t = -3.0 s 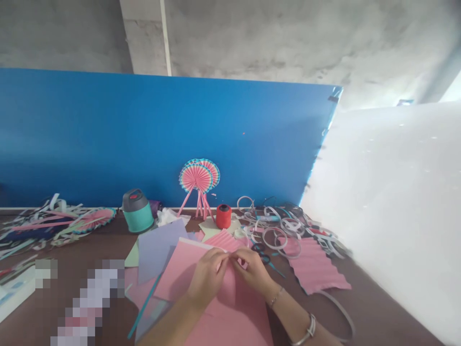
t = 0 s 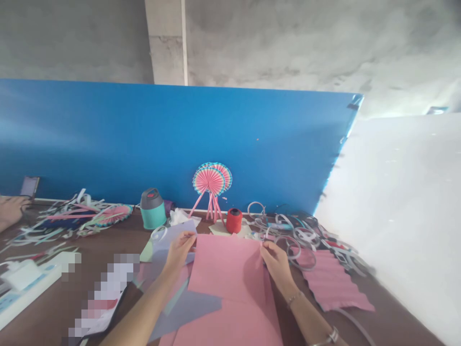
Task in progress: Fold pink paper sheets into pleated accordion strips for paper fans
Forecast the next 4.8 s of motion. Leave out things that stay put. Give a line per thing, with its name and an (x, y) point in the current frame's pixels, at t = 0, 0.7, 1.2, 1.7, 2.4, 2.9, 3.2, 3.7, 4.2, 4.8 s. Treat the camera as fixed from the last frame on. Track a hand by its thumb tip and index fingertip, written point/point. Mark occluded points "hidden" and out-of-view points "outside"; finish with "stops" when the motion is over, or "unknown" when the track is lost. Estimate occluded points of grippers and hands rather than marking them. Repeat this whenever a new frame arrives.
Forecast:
flat pink paper sheet: (227, 267) (226, 267) (226, 269) (227, 276) (225, 294) (226, 311) (227, 308) (226, 313) stops
left hand: (198, 235)/(197, 237) (199, 237)/(199, 236) (199, 238)/(200, 240) (201, 240)/(201, 234) (212, 251)/(209, 252) (231, 269)/(230, 268) (229, 258)/(231, 270) (230, 267)/(222, 275) (229, 263)/(218, 274) (228, 261)/(226, 268)
right hand: (259, 248)/(263, 255) (260, 249)/(263, 256) (259, 250)/(262, 256) (261, 255)/(262, 262) (255, 250)/(250, 249) (236, 272)/(232, 276) (239, 272)/(235, 276) (237, 277)/(233, 280) stops

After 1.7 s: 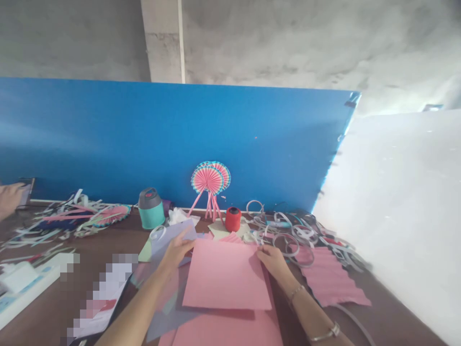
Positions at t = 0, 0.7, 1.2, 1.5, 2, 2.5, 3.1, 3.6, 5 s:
flat pink paper sheet: (226, 275) (224, 293) (225, 309) (227, 306) (225, 311) (225, 311) (226, 311) (225, 312) (221, 297)
left hand: (200, 239)/(200, 233) (211, 250)/(208, 251) (230, 267)/(229, 266) (228, 257)/(230, 269) (229, 265)/(221, 273) (228, 262)/(217, 273) (227, 260)/(225, 267) (228, 267)/(222, 273) (201, 246)/(198, 254)
right hand: (260, 253)/(261, 260) (254, 249)/(249, 248) (235, 271)/(231, 274) (238, 271)/(235, 275) (237, 275)/(232, 279) (237, 275)/(234, 279) (238, 276)/(234, 278) (236, 275)/(233, 279) (262, 278)/(249, 277)

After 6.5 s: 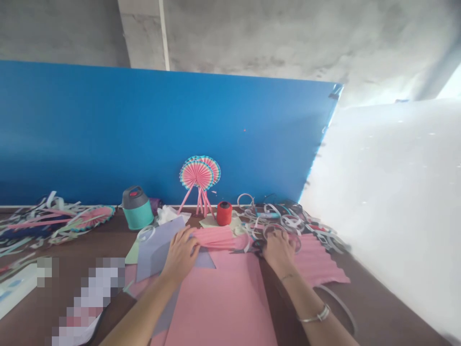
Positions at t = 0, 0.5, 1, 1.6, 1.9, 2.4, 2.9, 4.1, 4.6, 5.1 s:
blue paper strip: hidden hidden hidden hidden hidden hidden hidden (216, 257) (207, 268) (211, 265)
left hand: (196, 244)/(199, 247) (213, 294)/(216, 259) (211, 283)/(213, 261) (211, 266)/(211, 253) (210, 265)/(211, 252) (207, 263)/(210, 251) (206, 260)/(211, 252) (206, 253)/(204, 262) (184, 267)/(183, 273) (193, 267)/(194, 272)
right hand: (270, 244)/(267, 238) (267, 231)/(263, 229) (272, 238)/(267, 234) (263, 240)/(261, 243) (261, 243)/(260, 245) (259, 233)/(258, 231) (261, 239)/(258, 242) (229, 257)/(227, 260) (230, 263)/(225, 268) (230, 264)/(225, 270)

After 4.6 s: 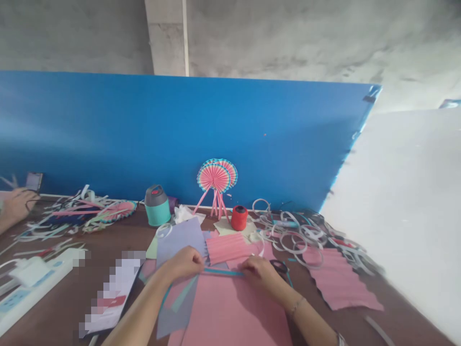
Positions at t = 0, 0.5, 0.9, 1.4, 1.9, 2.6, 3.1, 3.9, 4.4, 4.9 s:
blue paper strip: (222, 272) (226, 270) (226, 270) (230, 269) (232, 269) (229, 271) (229, 276) (226, 270) stops
left hand: (199, 269)/(198, 274) (209, 269)/(209, 274) (205, 271)/(204, 273) (213, 274)/(210, 272) (214, 272)/(209, 271) (207, 267)/(207, 271) (207, 268)/(207, 272) (202, 268)/(201, 270) (204, 261)/(203, 263) (201, 266)/(201, 269)
right hand: (246, 270)/(240, 275) (245, 271)/(239, 276) (250, 269)/(240, 271) (256, 268)/(245, 261) (257, 267)/(248, 261) (255, 277)/(246, 276) (256, 287)/(248, 284) (251, 271)/(240, 269) (253, 272)/(242, 267) (252, 268)/(242, 264)

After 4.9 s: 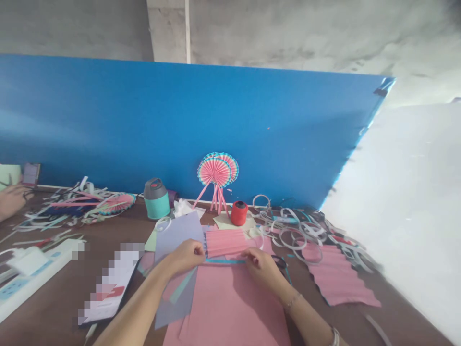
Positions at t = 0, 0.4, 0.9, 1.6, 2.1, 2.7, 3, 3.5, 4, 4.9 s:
left hand: (200, 260)/(200, 262) (200, 260)/(200, 263) (193, 267)/(192, 267) (192, 264)/(194, 265) (191, 267)/(192, 266) (191, 269)/(192, 266) (192, 269)/(194, 268) (193, 266)/(196, 267) stops
right hand: (251, 262)/(241, 258) (252, 263)/(242, 258) (247, 264)/(242, 260) (247, 262)/(242, 258) (248, 264)/(242, 259) (249, 265)/(242, 259) (249, 265)/(241, 259) (250, 268)/(241, 260) (248, 265)/(241, 260) (255, 273)/(242, 263)

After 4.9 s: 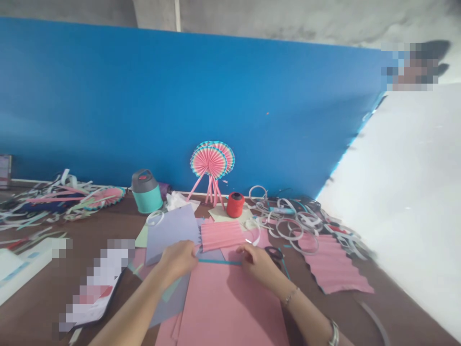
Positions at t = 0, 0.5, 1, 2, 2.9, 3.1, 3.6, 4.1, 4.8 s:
black-handled scissors: (272, 253) (272, 253) (272, 253) (272, 253) (272, 253) (271, 253) (269, 253) (276, 242) (280, 231)
lavender paper sheet: (171, 231) (171, 231) (171, 231) (171, 231) (171, 231) (171, 231) (171, 231) (171, 231) (176, 223)
left hand: (188, 258)/(191, 260) (187, 260)/(191, 260) (187, 246)/(188, 250) (215, 278)/(227, 276) unknown
right hand: (251, 264)/(238, 255) (248, 267)/(237, 254) (248, 267)/(237, 254) (259, 243)/(255, 243) (249, 252)/(245, 255) (266, 244)/(261, 243) (274, 255)/(268, 250) (283, 246)/(272, 238) (285, 233)/(279, 223)

